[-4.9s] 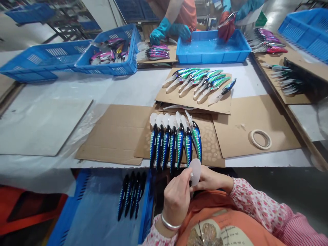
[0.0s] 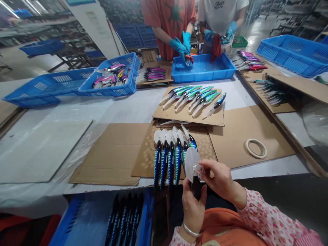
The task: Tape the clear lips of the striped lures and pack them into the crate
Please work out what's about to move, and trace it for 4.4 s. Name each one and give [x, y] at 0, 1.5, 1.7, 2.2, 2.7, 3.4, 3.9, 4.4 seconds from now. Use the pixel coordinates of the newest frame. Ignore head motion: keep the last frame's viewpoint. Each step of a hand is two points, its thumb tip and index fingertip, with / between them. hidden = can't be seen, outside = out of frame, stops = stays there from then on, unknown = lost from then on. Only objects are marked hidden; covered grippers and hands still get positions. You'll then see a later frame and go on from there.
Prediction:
blue striped lure with clear lip: [195, 179] [194, 181] [198, 182] [199, 181] [198, 181] [197, 188] [195, 188] [194, 183]
left hand: [202, 185]/[191, 176] [201, 189]/[192, 179] [204, 197]/[201, 185] [192, 180]/[187, 172] [192, 184]/[190, 178] [187, 183]/[185, 175] [191, 188]/[189, 184] [186, 183]/[177, 176]
right hand: [200, 172]/[197, 166] [198, 191]/[195, 162] [198, 202]/[191, 189] [189, 198]/[194, 190] [189, 200]/[191, 191] [193, 216]/[189, 201] [191, 212]/[191, 203] [186, 201]/[188, 192]

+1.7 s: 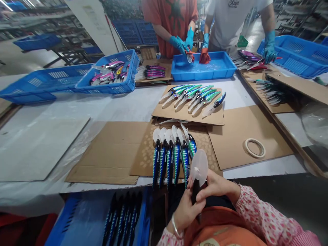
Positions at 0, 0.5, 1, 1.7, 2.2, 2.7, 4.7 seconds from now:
blue striped lure with clear lip: [197, 181] [198, 180] [197, 181] [196, 188] [194, 188] [193, 182] [196, 187]
left hand: [203, 197]/[200, 185] [191, 179]/[187, 172] [191, 183]/[190, 177] [186, 182]/[184, 174] [190, 187]/[188, 184] [185, 182]/[176, 175] [189, 185]/[187, 174]
right hand: [198, 201]/[190, 188] [188, 198]/[193, 189] [188, 200]/[190, 191] [192, 216]/[188, 201] [191, 211]/[190, 202] [185, 200]/[187, 191] [191, 214]/[187, 199]

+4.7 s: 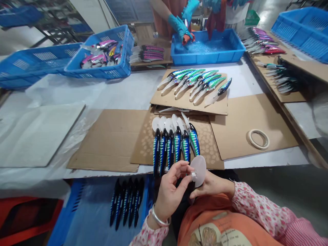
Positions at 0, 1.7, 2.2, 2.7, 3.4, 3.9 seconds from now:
blue striped lure with clear lip: [197, 177] [194, 177] [193, 179] [191, 180] [85, 223] [113, 196]
left hand: [190, 176]/[188, 165] [187, 179]/[186, 173] [188, 179]/[185, 174] [187, 184]/[185, 178] [94, 226]/[89, 223] [111, 194]/[108, 193]

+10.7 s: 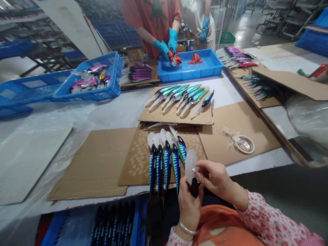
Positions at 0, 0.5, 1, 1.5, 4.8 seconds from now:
blue striped lure with clear lip: [193, 180] [190, 180] [199, 177] [197, 182] [189, 191]
left hand: [200, 183]/[191, 177] [199, 185]/[192, 177] [185, 188]/[180, 182] [190, 183]/[185, 176] [188, 196]/[186, 191]
right hand: [196, 174]/[194, 168] [195, 182]/[195, 163] [191, 195]/[191, 185] [187, 196]/[193, 192] unknown

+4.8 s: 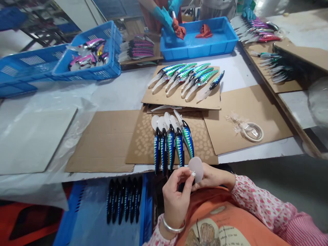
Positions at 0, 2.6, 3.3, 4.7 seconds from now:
blue striped lure with clear lip: [195, 175] hidden [91, 201] [91, 201]
blue striped lure with clear lip: [157, 146] hidden [195, 165] [201, 164]

